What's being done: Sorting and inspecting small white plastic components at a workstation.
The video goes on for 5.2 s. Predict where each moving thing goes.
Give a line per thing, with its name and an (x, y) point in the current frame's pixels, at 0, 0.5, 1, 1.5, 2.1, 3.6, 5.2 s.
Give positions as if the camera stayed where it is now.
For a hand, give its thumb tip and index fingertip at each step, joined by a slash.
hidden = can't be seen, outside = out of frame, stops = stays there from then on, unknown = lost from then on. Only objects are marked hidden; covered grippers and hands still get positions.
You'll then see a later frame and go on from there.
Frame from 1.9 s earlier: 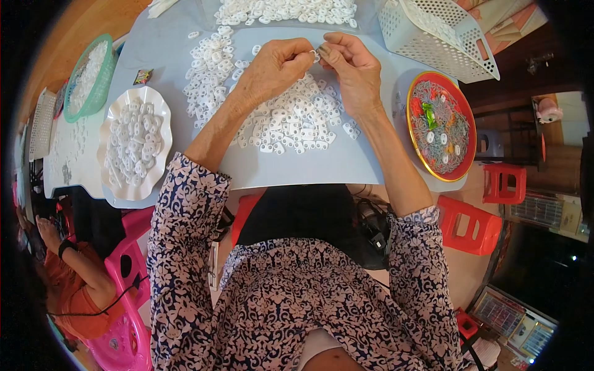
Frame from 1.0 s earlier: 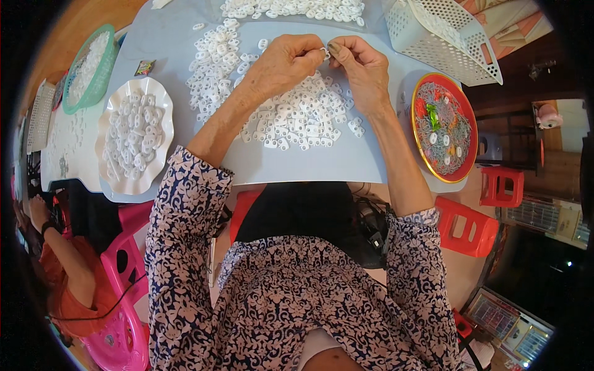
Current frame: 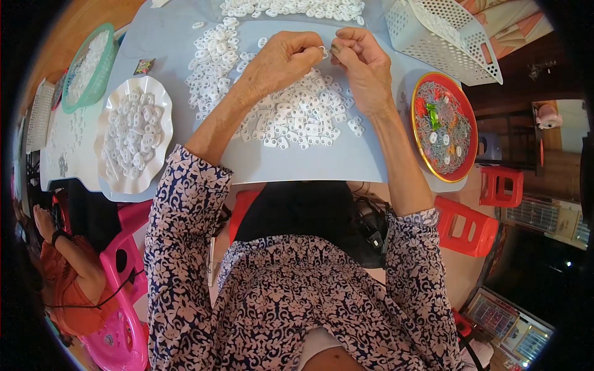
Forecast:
small white plastic plate with holes: (324, 52) (324, 54) (328, 55) (323, 50) (331, 51) (330, 47) (336, 42)
left hand: (315, 54)/(311, 62) (318, 54)/(314, 61) (322, 55)/(319, 65) (316, 52)/(316, 60) (326, 54)/(324, 63) (313, 37)/(319, 49) (311, 37)/(321, 44)
right hand: (337, 51)/(336, 35) (334, 52)/(334, 38) (337, 50)/(331, 54) (338, 44)/(329, 49) (336, 46)/(332, 53) (338, 48)/(331, 41) (343, 46)/(337, 38)

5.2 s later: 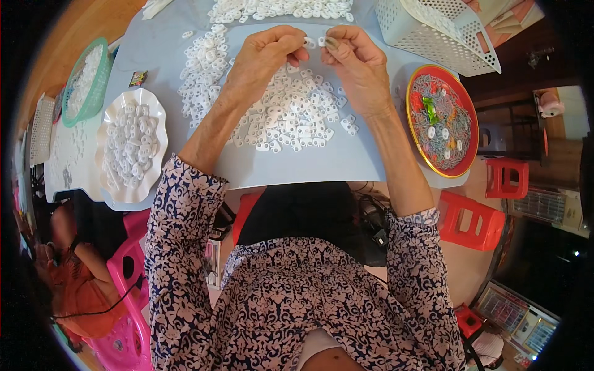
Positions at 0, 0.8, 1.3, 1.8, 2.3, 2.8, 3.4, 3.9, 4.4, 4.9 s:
small white plastic plate with holes: (322, 42) (315, 47) (308, 53) (310, 52) (312, 50) (310, 52) (314, 55) (318, 54) (321, 51) (310, 48)
white oval plastic piece: (310, 43) (311, 41) (308, 36) (310, 38) (313, 39) (311, 43) (314, 47) (318, 51) (321, 50) (310, 46)
left hand: (297, 38)/(308, 44) (303, 40)/(311, 48) (296, 34)/(305, 46) (300, 38)/(307, 45) (306, 41)/(310, 58) (301, 42)/(297, 61) (305, 44)/(302, 63) (307, 47)/(302, 66) (308, 47)/(304, 66) (308, 55)/(299, 65)
right hand: (330, 44)/(324, 37) (325, 49)/(322, 39) (317, 53)/(316, 43) (319, 53)/(318, 43) (320, 52)/(321, 43) (319, 52)/(320, 43) (306, 63)/(310, 43) (307, 61)/(317, 48) (312, 59)/(315, 51) (323, 48)/(317, 45)

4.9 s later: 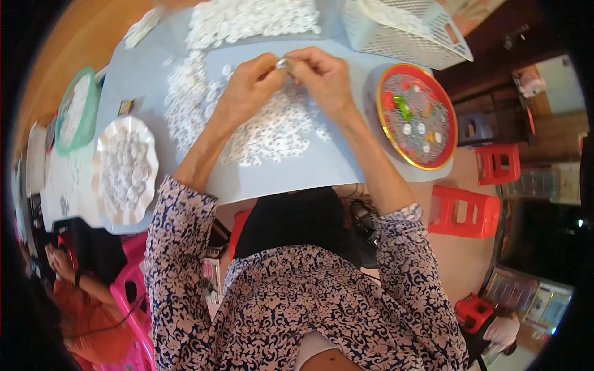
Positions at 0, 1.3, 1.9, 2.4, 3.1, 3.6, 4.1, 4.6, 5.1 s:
small white plastic plate with holes: hidden hidden (275, 55) (279, 61) (278, 68) (282, 70) (288, 74) stops
small gray metal clip: hidden hidden hidden hidden (332, 69) (340, 71) (297, 68) (292, 75) (295, 72)
left hand: (280, 72)/(272, 82) (234, 40)/(244, 44) (269, 58)/(273, 65) (272, 61)/(279, 65) (272, 65)/(278, 69) (275, 68)/(280, 72) (280, 72)/(285, 78) (283, 78)/(284, 83) (284, 76)/(284, 83)
right hand: (293, 64)/(287, 61) (269, 79)/(269, 73) (283, 55)/(280, 51) (286, 60)/(284, 61) (342, 67)/(341, 65) (346, 70)/(345, 68) (297, 69)/(293, 65) (294, 72)/(293, 59) (297, 73)/(298, 57)

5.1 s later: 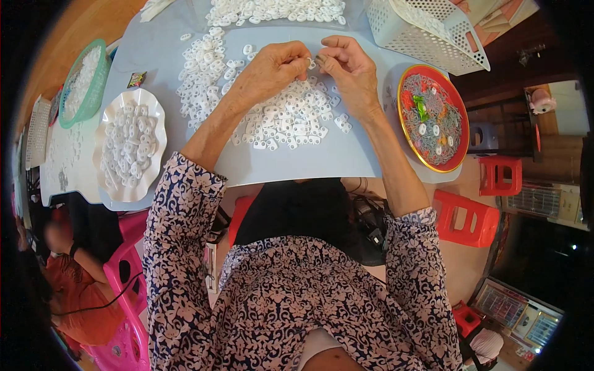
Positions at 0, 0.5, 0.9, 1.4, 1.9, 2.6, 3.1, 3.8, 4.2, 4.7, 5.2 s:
small white plastic plate with holes: (311, 64) (311, 64) (317, 66) (313, 58) (308, 58) (306, 62) (312, 54) (312, 54) (314, 51) (306, 60) (302, 63)
white oval plastic piece: hidden hidden hidden hidden hidden hidden (291, 48) (303, 57) (307, 53) (296, 56) (292, 52)
left hand: (306, 62)/(305, 69) (307, 63)/(307, 69) (310, 65)/(311, 70) (306, 56)/(309, 64) (303, 57)/(306, 63) (252, 58)/(257, 52) (289, 44)/(296, 47) (299, 53)/(299, 51) (302, 53)/(302, 53) (293, 45)/(297, 46) (290, 43)/(295, 45)
right hand: (320, 60)/(322, 45) (321, 60)/(321, 45) (324, 61)/(322, 62) (322, 49)/(320, 58) (316, 55)/(314, 60) (309, 63)/(307, 61) (318, 54)/(311, 52) (321, 50)/(310, 48) (323, 50)/(312, 46) (313, 57)/(307, 54) (309, 61)/(305, 53)

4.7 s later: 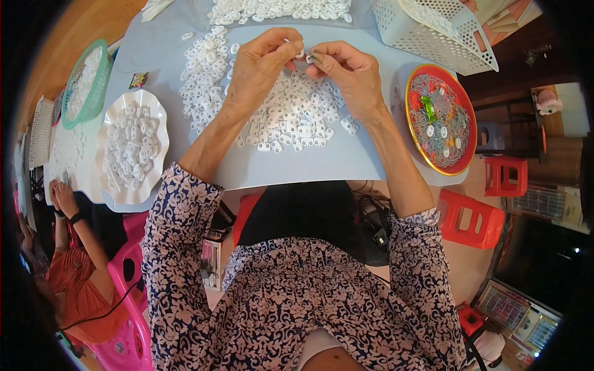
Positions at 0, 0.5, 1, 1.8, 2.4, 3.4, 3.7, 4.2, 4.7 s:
white oval plastic piece: (300, 55) (296, 51) (300, 55) (306, 51) (310, 49) (314, 60) (317, 62) (315, 57) hidden
left hand: (296, 44)/(301, 45) (293, 42)/(299, 43) (297, 44)/(301, 45) (295, 40)/(303, 52) (303, 47)/(300, 67) (308, 52)/(306, 70) (310, 55)/(309, 74) (306, 52)/(304, 74) (267, 37)/(267, 40)
right hand: (318, 56)/(312, 53) (313, 61)/(309, 51) (313, 65)/(309, 55) (316, 59)/(316, 49) (316, 58)/(316, 47) (305, 72)/(313, 58) (305, 73)/(314, 62) (316, 63)/(313, 57) outside

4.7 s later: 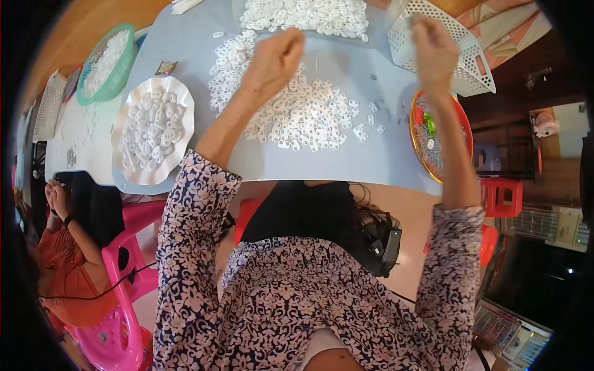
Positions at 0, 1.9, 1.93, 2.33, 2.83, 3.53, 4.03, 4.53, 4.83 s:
white oval plastic piece: hidden (332, 67) (331, 65) (329, 70) (330, 73) (318, 55) (324, 73) (324, 82) hidden
left hand: (297, 46)/(296, 49) (329, 66)/(334, 67) (330, 66)/(335, 67) (326, 67)/(332, 68) (330, 66)/(329, 64) (313, 52)/(319, 62) (319, 72)/(318, 75) (321, 84)/(320, 77) (325, 86)/(322, 82)
right hand: (412, 24)/(410, 20) (338, 74)/(338, 70) (339, 73)/(338, 70) (344, 69)/(339, 66) (339, 72)/(333, 68) (366, 70)/(365, 69) (381, 100)/(378, 99) (370, 99)/(370, 95) (367, 98)/(366, 92)

